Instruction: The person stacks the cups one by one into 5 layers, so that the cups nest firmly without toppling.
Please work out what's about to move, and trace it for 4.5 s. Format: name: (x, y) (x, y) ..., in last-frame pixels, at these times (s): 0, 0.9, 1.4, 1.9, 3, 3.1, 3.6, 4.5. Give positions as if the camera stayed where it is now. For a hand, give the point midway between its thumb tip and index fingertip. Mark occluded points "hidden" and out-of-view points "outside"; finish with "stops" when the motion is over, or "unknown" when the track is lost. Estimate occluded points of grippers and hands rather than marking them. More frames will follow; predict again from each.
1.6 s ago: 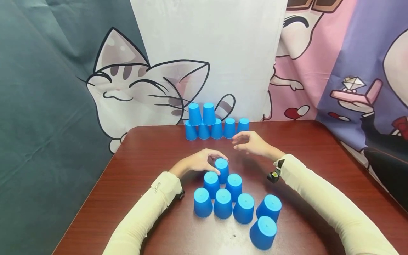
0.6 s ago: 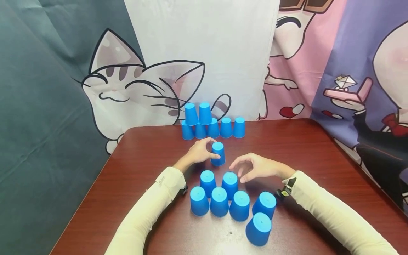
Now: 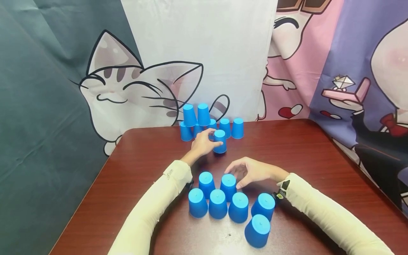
blue plastic cup: (219, 142) (222, 119) (222, 116) (221, 114) stops
left hand: (219, 136) (222, 119) (223, 115) (221, 112) (218, 111) stops

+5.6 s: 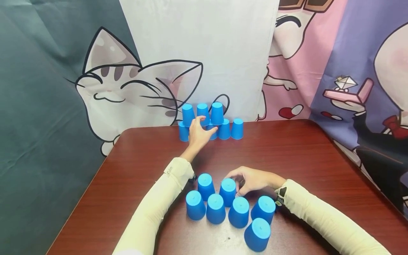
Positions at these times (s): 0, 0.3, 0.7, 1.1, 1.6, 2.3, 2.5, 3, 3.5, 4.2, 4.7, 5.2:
blue plastic cup: (228, 191) (228, 190) (228, 183) (229, 166) (234, 150) (239, 131) (238, 125) (237, 117) (234, 115) (233, 114) stops
left hand: (210, 122) (209, 126) (210, 131) (212, 134) (215, 143) (217, 159) (217, 165) (213, 177) (211, 178) (209, 181) stops
right hand: (227, 192) (228, 191) (228, 181) (231, 164) (236, 148) (241, 128) (241, 122) (240, 115) (236, 113) (235, 112) (234, 112) (237, 117)

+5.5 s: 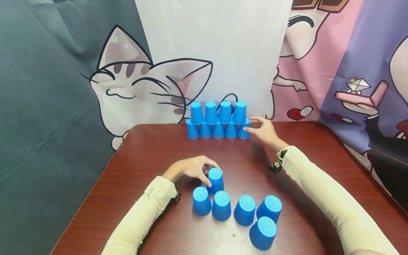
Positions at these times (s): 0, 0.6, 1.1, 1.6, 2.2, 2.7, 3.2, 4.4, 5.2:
blue plastic cup: (215, 180) (215, 179) (215, 176) (214, 174) (211, 163) (208, 154) (208, 149) (204, 136) (204, 121)
blue plastic cup: (270, 208) (270, 208) (270, 208) (270, 208) (270, 208) (270, 208) (269, 208) (255, 173) (251, 163)
left hand: (217, 180) (217, 179) (216, 176) (215, 172) (211, 161) (207, 151) (207, 145) (202, 133) (202, 116)
right hand: (247, 123) (252, 150) (261, 164) (270, 185) (273, 200) (271, 205) (270, 208) (258, 170) (254, 161)

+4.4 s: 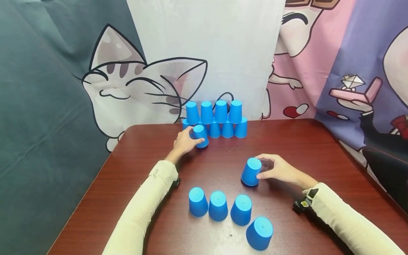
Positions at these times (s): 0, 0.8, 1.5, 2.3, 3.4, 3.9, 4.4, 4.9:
blue plastic cup: (200, 136) (199, 120) (198, 106) (195, 95) stops
blue plastic cup: (251, 172) (247, 162) (244, 160) (243, 161) (242, 150) (247, 136) (247, 131) (239, 123)
left hand: (198, 133) (197, 116) (195, 102) (191, 92) (192, 93) (188, 102) (194, 121) (198, 134)
right hand: (254, 169) (250, 160) (247, 156) (245, 157) (245, 146) (252, 132) (251, 126) (243, 117)

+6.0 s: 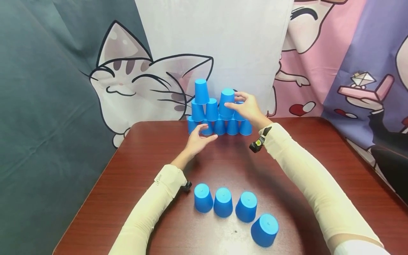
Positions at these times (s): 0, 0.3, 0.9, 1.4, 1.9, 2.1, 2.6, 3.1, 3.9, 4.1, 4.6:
blue plastic cup: (226, 103) (225, 98) (220, 92) stops
left hand: (211, 129) (214, 130) (214, 132) (215, 134) (216, 136) (216, 137) (220, 142) (225, 150) (224, 182) (224, 186) (225, 193)
right hand: (230, 97) (228, 93) (223, 86) (223, 85) (222, 86) (221, 86) (223, 87) (226, 88) (232, 98) (233, 104) (241, 130)

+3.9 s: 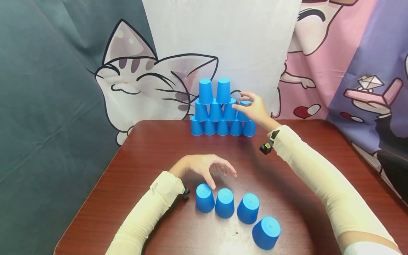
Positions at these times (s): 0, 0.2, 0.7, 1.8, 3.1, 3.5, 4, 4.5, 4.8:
blue plastic cup: (224, 203) (224, 203) (224, 203) (229, 176) (225, 156) (220, 150) stops
blue plastic cup: (248, 208) (248, 208) (248, 208) (248, 208) (248, 207) (247, 185) (247, 163) (246, 144) (246, 131)
left hand: (227, 182) (227, 187) (227, 193) (229, 169) (224, 150) (220, 144) stops
right hand: (237, 98) (238, 105) (245, 131) (254, 188) (249, 202) (250, 182) (250, 158) (250, 138) (251, 125)

